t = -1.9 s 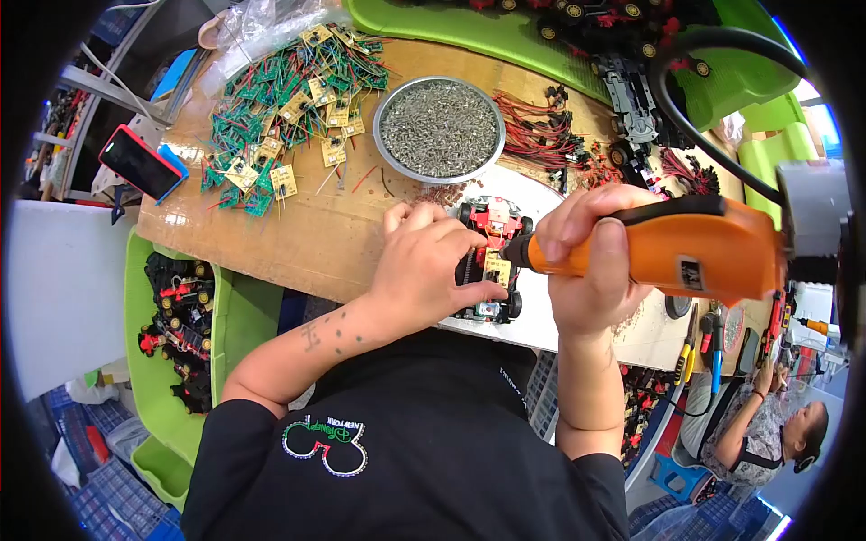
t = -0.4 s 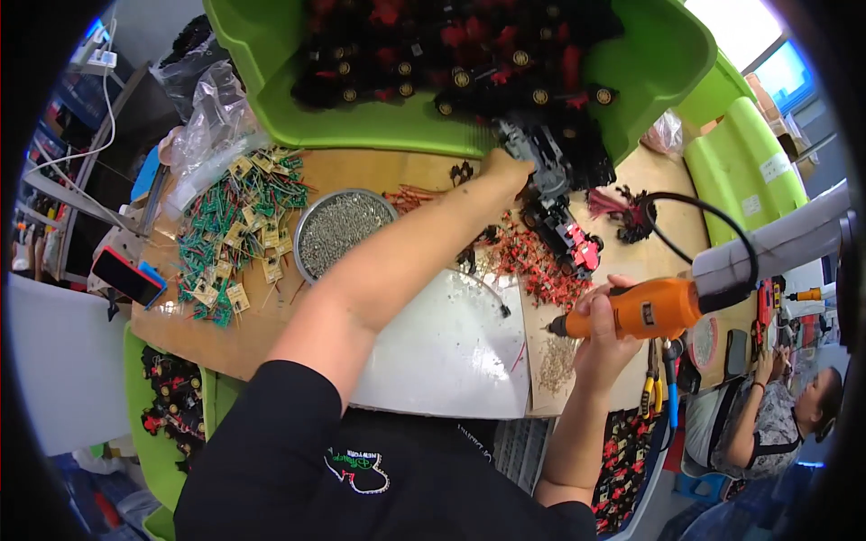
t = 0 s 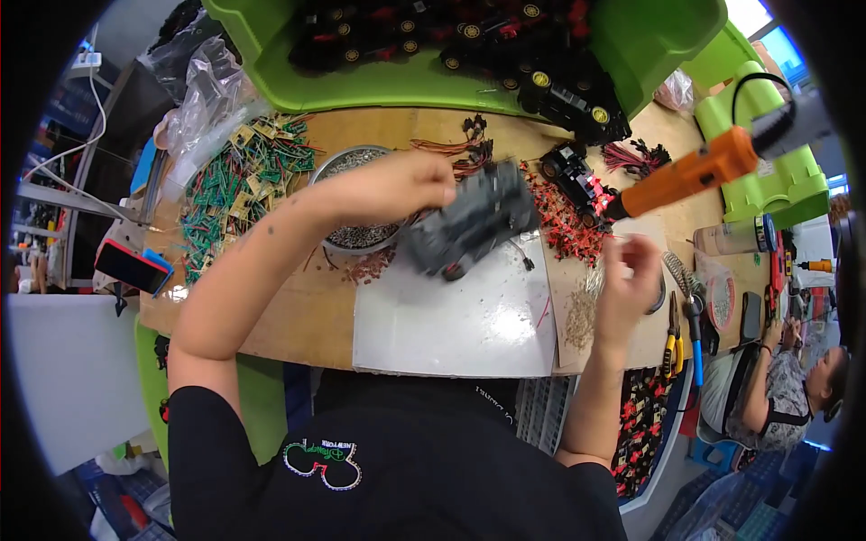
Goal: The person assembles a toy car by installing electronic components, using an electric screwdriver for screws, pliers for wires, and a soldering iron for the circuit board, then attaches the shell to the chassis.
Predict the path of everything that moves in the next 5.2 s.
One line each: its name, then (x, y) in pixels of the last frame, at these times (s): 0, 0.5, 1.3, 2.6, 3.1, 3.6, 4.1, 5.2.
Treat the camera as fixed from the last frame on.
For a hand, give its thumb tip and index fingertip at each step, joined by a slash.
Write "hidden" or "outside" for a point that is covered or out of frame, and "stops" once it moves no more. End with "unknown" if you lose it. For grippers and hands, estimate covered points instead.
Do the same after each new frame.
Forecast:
black and red toy car chassis: (470, 220) (460, 320) (462, 303) (459, 326) (478, 312) (466, 317) (455, 323) (455, 323)
red wire with black switch: (520, 252) (498, 278) (472, 310) hidden (464, 316) stops
left hand: (455, 199)/(444, 202) (437, 333)/(426, 318) (451, 309)/(434, 271) (441, 322)/(449, 299) (375, 287)/(370, 264) (301, 254)/(285, 262) (394, 326)/(392, 300) (417, 330)/(415, 320)
right hand: (602, 240)/(620, 236) (509, 239)/(515, 236) (497, 326)/(501, 326) (472, 318)/(474, 311) (505, 297)/(504, 306) (505, 310)/(518, 319) (517, 325)/(512, 317) (510, 334)/(509, 315)

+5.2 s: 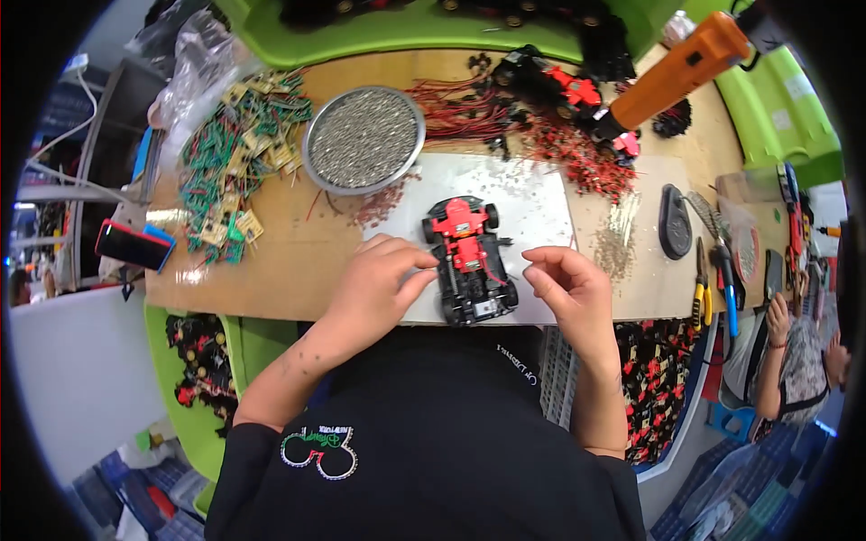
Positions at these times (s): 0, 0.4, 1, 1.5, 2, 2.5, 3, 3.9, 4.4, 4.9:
black and red toy car chassis: (468, 260) (459, 261) (445, 259) stops
red wire with black switch: (490, 273) (480, 257) (484, 246) (477, 240) (470, 235) (463, 229) (461, 229) (467, 196) (460, 196) (452, 196)
left hand: (426, 274)/(424, 263) (469, 340)/(475, 300) (455, 255)/(459, 264) (453, 253)/(450, 246) (443, 245)/(449, 220) (455, 235)/(458, 211) (454, 233)/(457, 210) (461, 218)/(450, 218) (449, 264)/(441, 228) (453, 260)/(450, 229)
right hand: (528, 274)/(526, 252) (481, 252)/(476, 238) (468, 253)/(468, 241) (476, 247)/(470, 234) (461, 247)/(460, 232) (472, 244)/(470, 233) (474, 245)/(466, 230) (568, 209)/(573, 199) (498, 271)/(504, 260) (479, 288)/(479, 273)

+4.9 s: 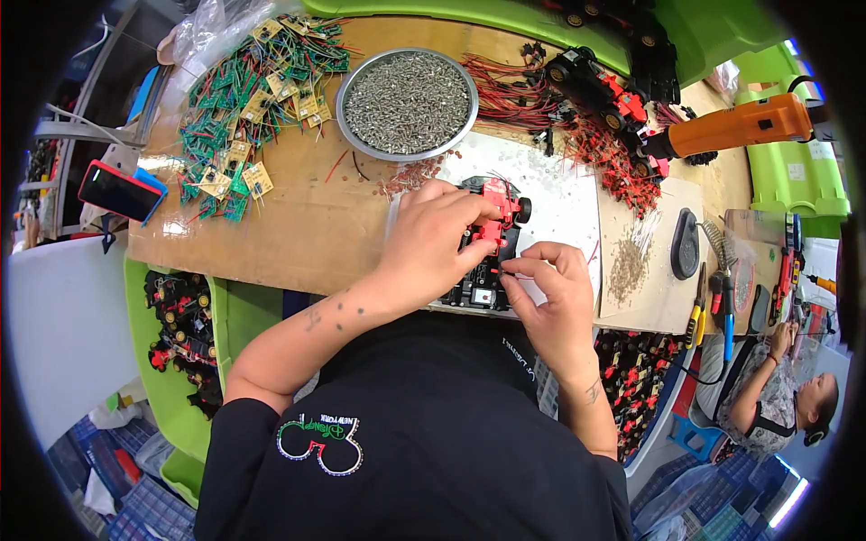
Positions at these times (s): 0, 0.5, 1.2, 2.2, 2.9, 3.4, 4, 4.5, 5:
orange electric screwdriver: (735, 127) (735, 127) (735, 127) (648, 228) (669, 280) (637, 290) (649, 319) (650, 337) (638, 309)
left hand: (489, 247)/(491, 214) (454, 314)/(462, 275) (410, 132)/(403, 127) (475, 249)/(464, 244) (463, 268)/(466, 255) (470, 299)/(477, 292) (484, 298)/(473, 283) (487, 304)/(477, 287) (480, 306)/(480, 259)
right hand: (511, 279)/(515, 265) (504, 282)/(502, 271) (502, 277)/(493, 229) (669, 238)/(598, 151) (685, 307)/(632, 210) (629, 317)/(597, 228) (653, 382)/(610, 267) (644, 430)/(607, 296) (607, 349)/(584, 259)

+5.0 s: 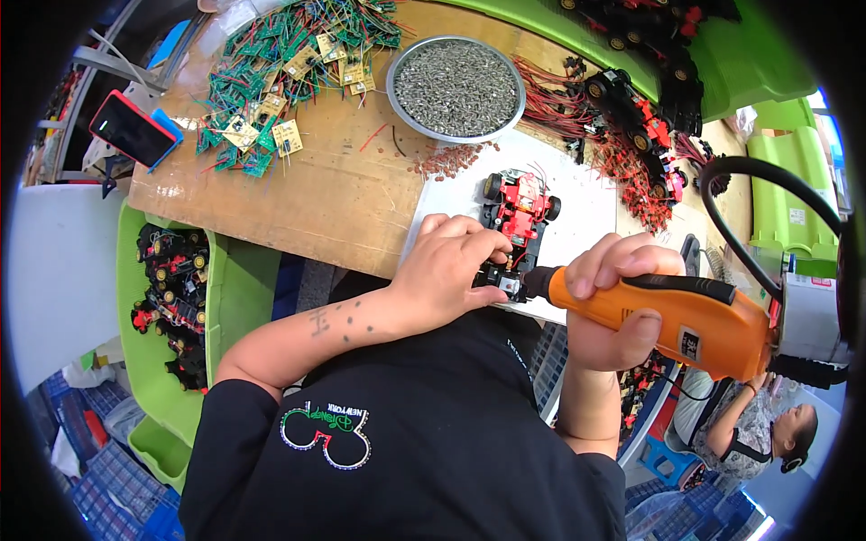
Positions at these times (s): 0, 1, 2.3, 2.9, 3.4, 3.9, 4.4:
orange electric screwdriver: (660, 311) (748, 151) stops
blue soldering iron: hidden (716, 334) (649, 344) (579, 344) (575, 341) (586, 317) (614, 278)
left hand: (497, 298)/(506, 251) (549, 227)/(544, 220) (500, 255)/(500, 251) (489, 267)/(485, 261) (489, 265)/(485, 262) (490, 263)/(486, 259) (492, 262)/(489, 254)
right hand: (655, 330)/(627, 255) (717, 341)/(722, 328) (652, 331)/(658, 324) (569, 338)/(580, 320) (561, 335)/(572, 316) (568, 314)/(587, 290) (605, 290)/(609, 257)

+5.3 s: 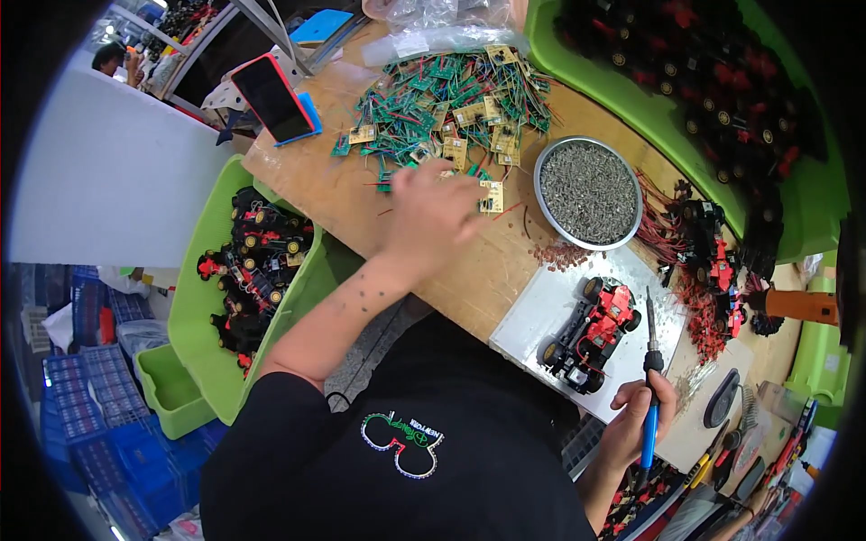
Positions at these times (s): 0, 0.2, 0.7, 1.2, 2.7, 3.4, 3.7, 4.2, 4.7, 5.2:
blue soldering iron: (652, 385) (652, 393) (647, 366) (646, 368) (646, 396) (643, 388) (639, 385) (631, 437) (612, 443) (657, 392)
small green and tan circuit board: (490, 197) (492, 197) (587, 281) (612, 354) (616, 383) (610, 371) (605, 369) (606, 355) stops
left hand: (472, 209)/(468, 179) (479, 222)/(484, 201) (553, 272)/(564, 263) (581, 364)/(596, 340) (573, 369)/(573, 369) (585, 369)/(587, 361) (587, 366)/(588, 359) (587, 352)/(582, 347) stops
right hand: (645, 393)/(653, 370) (642, 403)/(651, 378) (609, 346)/(640, 334) (616, 362)/(637, 343) (620, 386)/(643, 371) (613, 376)/(635, 364) (608, 374)/(629, 365) (596, 438)/(634, 413) (598, 435)/(620, 421) (629, 377)/(661, 362)

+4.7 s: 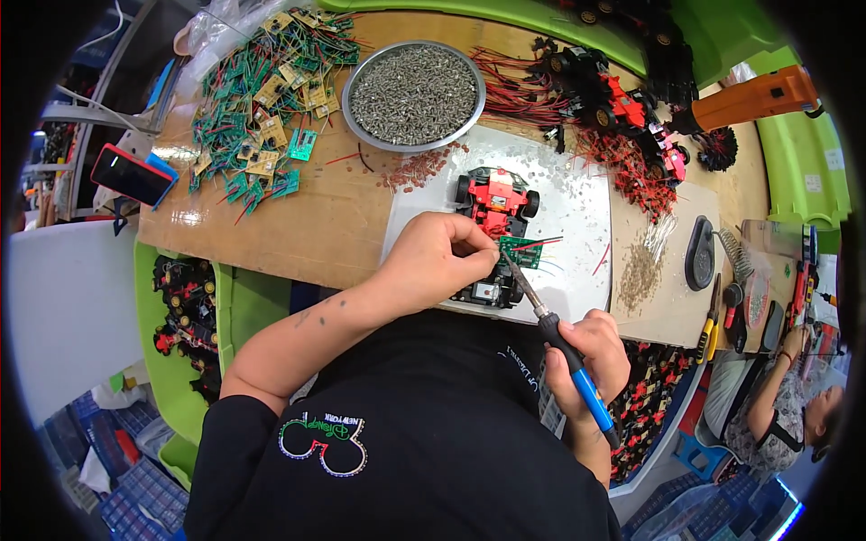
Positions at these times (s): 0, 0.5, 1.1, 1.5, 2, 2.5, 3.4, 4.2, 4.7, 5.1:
blue soldering iron: (566, 354) (597, 276) (571, 263) (566, 265) (571, 342) (563, 348) (568, 268) (551, 278) (540, 234) (555, 251)
small green and tan circuit board: (521, 252) (517, 254) (516, 257) (515, 260) (517, 247) (518, 246) (512, 254) (450, 268) (479, 284) (478, 278)
left hand: (494, 259)/(491, 257) (491, 257)/(488, 258) (487, 255)/(490, 249) (489, 258)/(494, 252) (497, 244)/(493, 248) (495, 245)/(492, 247) (506, 254)/(510, 236) (463, 240)/(463, 240) (491, 259)/(492, 256) (484, 250)/(485, 248)
right hand: (547, 350)/(562, 326) (553, 271)/(583, 238) (534, 262)/(548, 233) (531, 266)/(543, 236) (551, 334)/(565, 310) (545, 339)/(561, 317) (527, 266)/(545, 248) (520, 275)/(528, 256) (509, 237)/(520, 204) (516, 255)/(537, 218)

